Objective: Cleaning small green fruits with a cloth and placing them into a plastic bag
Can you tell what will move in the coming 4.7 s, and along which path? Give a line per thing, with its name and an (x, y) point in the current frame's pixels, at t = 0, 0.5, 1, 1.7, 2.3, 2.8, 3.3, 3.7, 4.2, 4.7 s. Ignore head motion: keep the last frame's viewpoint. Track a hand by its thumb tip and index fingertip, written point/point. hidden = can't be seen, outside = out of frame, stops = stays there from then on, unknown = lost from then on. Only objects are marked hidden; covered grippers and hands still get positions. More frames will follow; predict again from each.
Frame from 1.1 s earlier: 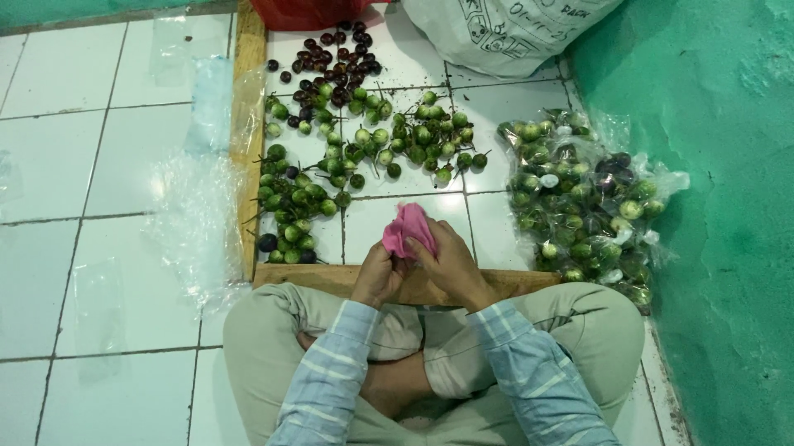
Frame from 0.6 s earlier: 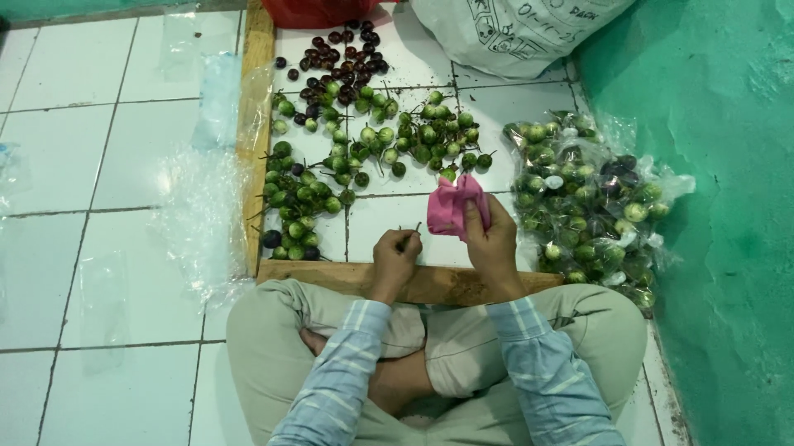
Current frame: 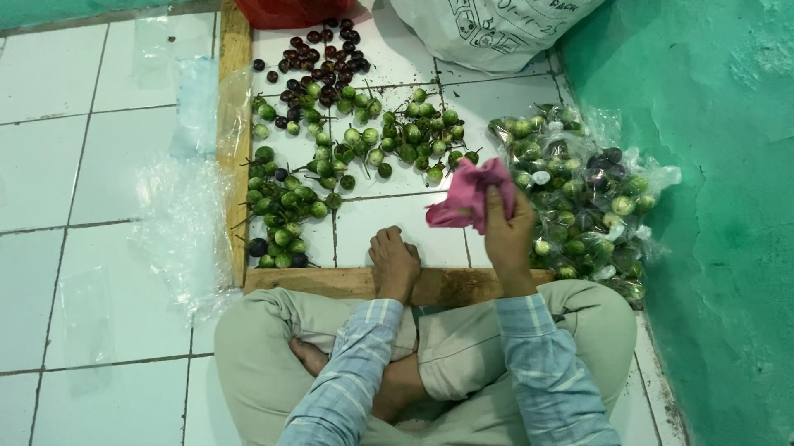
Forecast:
pink cloth: (471, 196) (512, 188) (523, 185) (526, 178) (450, 203) (415, 259) (391, 283) (415, 330) (404, 321) (457, 354)
small pale green fruit with stem: (434, 176) (434, 176) (434, 176) (432, 177) hidden hidden hidden (384, 286) (392, 304) (404, 330)
left hand: (405, 247)/(401, 237) (409, 236)/(396, 230) (425, 214)/(420, 201) (432, 188)/(431, 173) (432, 216)/(425, 199) (383, 247)/(386, 249) (385, 268)/(384, 272) (378, 274)/(389, 271) (401, 317)/(400, 310) (400, 340)/(403, 312)
right hand: (489, 183)/(482, 196) (543, 181)/(526, 188) (556, 182)/(537, 185) (558, 172)/(539, 175) (460, 200)/(456, 191) (409, 238)/(402, 252) (397, 282)/(395, 277) (418, 305)/(399, 310) (389, 322)/(403, 320) (487, 327)/(452, 341)

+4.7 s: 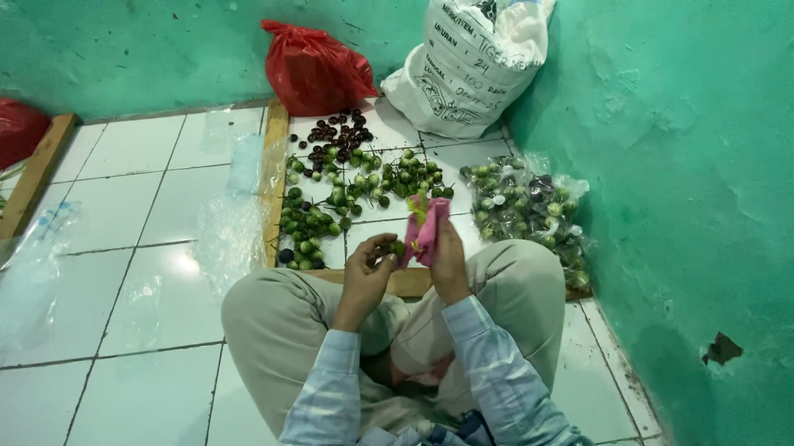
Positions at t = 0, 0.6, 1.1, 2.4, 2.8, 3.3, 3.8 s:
pink cloth: (426, 232) (404, 189) (399, 180) (403, 173) (385, 201) (410, 185) (416, 198)
small pale green fruit with stem: (397, 248) hidden hidden (387, 201) (382, 218) (377, 237) hidden
left hand: (394, 258)/(396, 237) (400, 204)/(399, 193) (390, 184)/(394, 180) (383, 201)/(391, 203) (381, 217)/(388, 217) (382, 237)/(376, 238) (382, 242)/(374, 247)
right hand: (440, 211)/(422, 225) (395, 178)/(395, 185) (393, 173)/(397, 175) (399, 173)/(398, 168) (386, 201)/(384, 191) (412, 175)/(411, 177) (414, 184)/(415, 189)

